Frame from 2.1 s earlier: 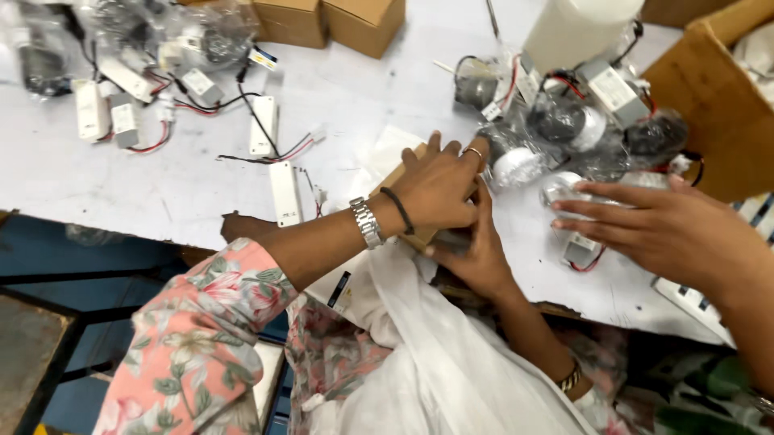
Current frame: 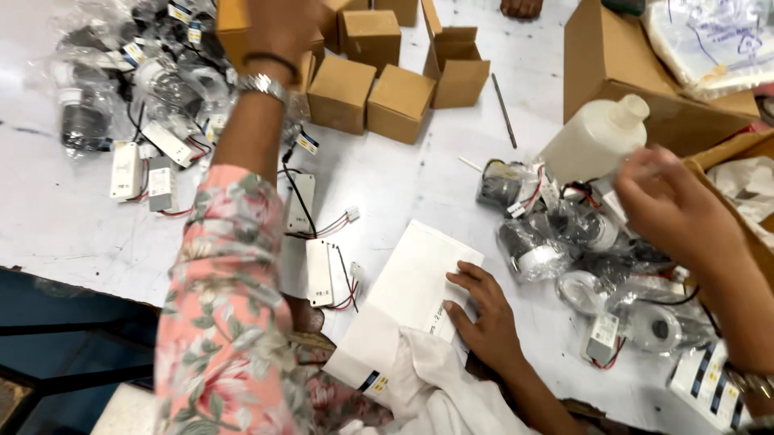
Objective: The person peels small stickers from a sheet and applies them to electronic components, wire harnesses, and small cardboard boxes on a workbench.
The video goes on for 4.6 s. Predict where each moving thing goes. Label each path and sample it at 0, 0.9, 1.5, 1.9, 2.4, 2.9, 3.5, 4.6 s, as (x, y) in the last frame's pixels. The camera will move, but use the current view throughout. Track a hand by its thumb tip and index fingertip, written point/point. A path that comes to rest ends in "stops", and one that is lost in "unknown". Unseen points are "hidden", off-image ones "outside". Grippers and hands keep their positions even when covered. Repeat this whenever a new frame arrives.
small brown cardboard box with open flap: (341, 93) (460, 207) (446, 166) stops
small brown cardboard box: (400, 103) (400, 103) (400, 103) (447, 114) (451, 163) (455, 164) (460, 168) (459, 150)
right hand: (447, 307)/(450, 277) (479, 236)/(475, 205) (482, 228)/(469, 195) (466, 228)/(459, 194) (465, 203)/(476, 165) (469, 200)/(477, 162) (480, 194)/(480, 165) (462, 197)/(477, 157)

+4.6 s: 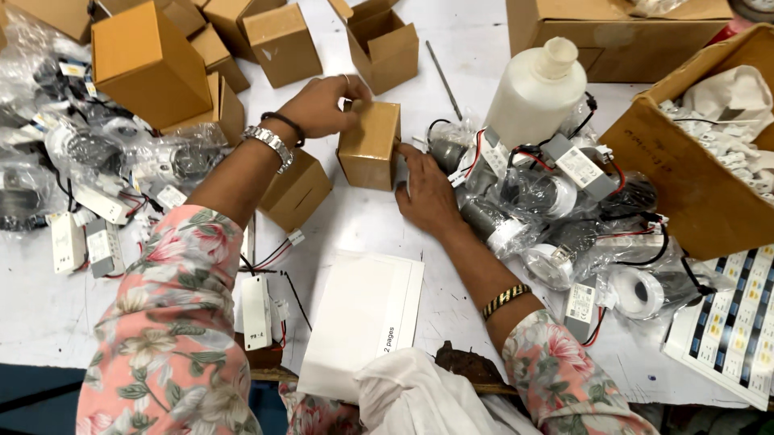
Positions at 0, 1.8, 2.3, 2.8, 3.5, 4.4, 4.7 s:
small brown cardboard box: (369, 145) (307, 121) stops
white sticker backing sheet: (363, 321) (363, 321) (396, 322) (438, 322) (495, 334) (428, 377) outside
left hand: (356, 114)/(365, 94) (290, 400)/(255, 368) unknown
right hand: (401, 188)/(403, 143) (391, 181)/(372, 168) (439, 278)/(426, 278) (462, 398)/(475, 341) (528, 396)/(592, 357) (482, 413)/(494, 387) outside

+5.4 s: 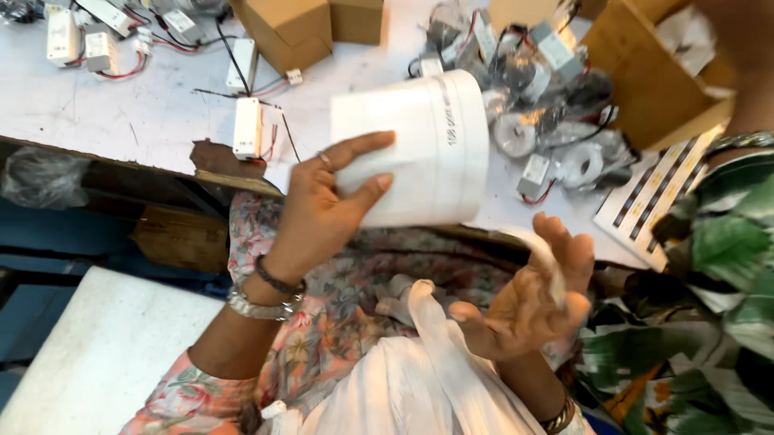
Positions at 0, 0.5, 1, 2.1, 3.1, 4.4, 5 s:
white sticker backing sheet: (411, 151) (464, 298) (448, 262) hidden hidden hidden hidden
black, white and yellow sticker: (542, 256) (690, 314) (637, 251) outside (501, 146) (470, 144) (458, 233)
bagged spotlight with wired driver: hidden hidden hidden (400, 73) (394, 117) (391, 146) (408, 125)
left hand: (387, 185)/(392, 150) (362, 308)/(392, 312) (379, 246)/(381, 246) (403, 152)/(424, 159) (419, 187)/(432, 174) (413, 218)/(422, 200) (421, 201)/(438, 188)
right hand: (486, 315)/(583, 279) (557, 296)/(695, 341) (542, 260)/(643, 289) (443, 104)/(534, 29) (445, 202)/(521, 159) (456, 192)/(491, 156) (480, 234)/(485, 226)

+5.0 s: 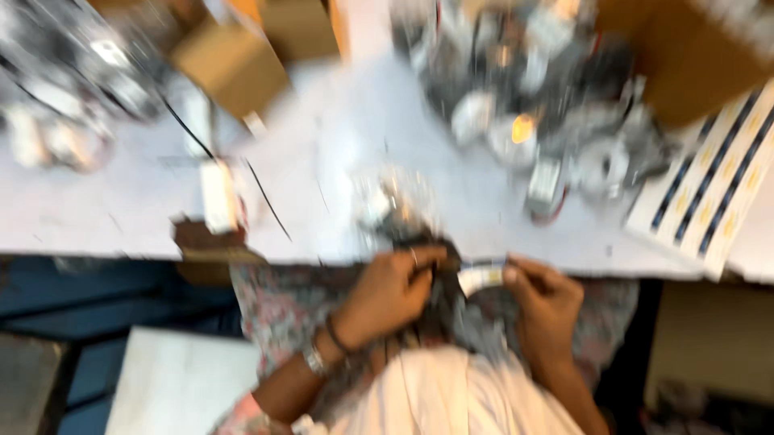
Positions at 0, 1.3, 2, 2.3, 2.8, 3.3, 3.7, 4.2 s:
black, white and yellow sticker: (483, 277) (451, 294) (460, 292) (461, 292) (465, 296) stops
bagged spotlight with wired driver: (392, 208) (412, 223) (420, 219) (418, 222) (419, 223) stops
left hand: (429, 274)/(446, 251) (443, 300)/(453, 262) (446, 297)/(444, 294) (447, 307)/(446, 285) (458, 318)/(456, 285) (461, 311)/(466, 291) stops
right hand: (508, 276)/(512, 263) (478, 292)/(482, 287) (476, 292)/(480, 288) (476, 291)/(480, 287) (477, 294)/(481, 289) (478, 293)/(481, 289) (479, 300)/(483, 293) (479, 302)/(485, 295)

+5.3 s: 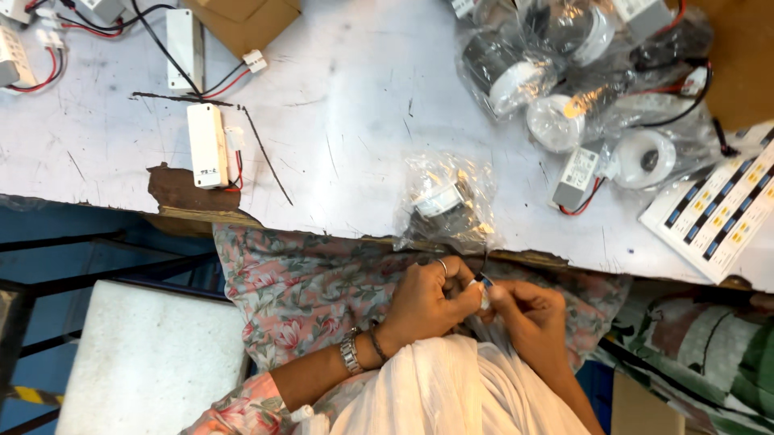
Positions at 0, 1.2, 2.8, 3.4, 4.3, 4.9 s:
black, white and yellow sticker: (483, 288) (366, 284) hidden hidden hidden hidden
bagged spotlight with wired driver: (445, 205) (349, 209) outside outside (419, 326) (432, 297)
left hand: (480, 287)/(469, 294) (391, 286)/(319, 200) outside outside (427, 276)/(424, 263) (416, 250)/(429, 237)
right hand: (498, 289)/(488, 287) (387, 221)/(374, 168) (322, 164)/(365, 62) (417, 193)/(434, 138) (468, 220)/(549, 125) (454, 225)/(543, 62)

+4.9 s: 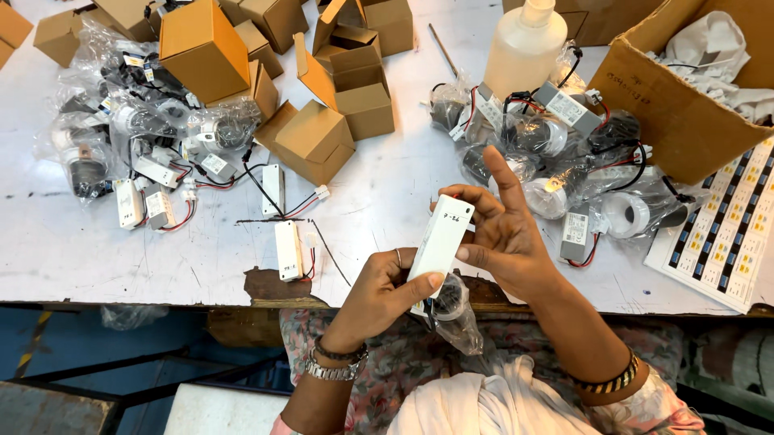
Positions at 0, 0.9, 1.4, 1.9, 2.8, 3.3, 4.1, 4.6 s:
bagged spotlight with wired driver: (453, 312) (137, 149) hidden hidden hidden hidden hidden hidden
left hand: (436, 277)/(446, 274) (151, 96)/(141, 111) (211, 78)/(196, 73) (308, 167)/(289, 146) (416, 285)/(425, 272) (437, 310)/(447, 300) (522, 336)/(532, 329) (534, 339)/(543, 333)
right hand: (459, 255)/(491, 153) (611, 279)/(574, 237) (593, 277)/(558, 239) (565, 297)/(556, 321) (575, 370)/(568, 364) (597, 280)/(644, 250) (603, 253)/(623, 227) (616, 241)/(626, 210)

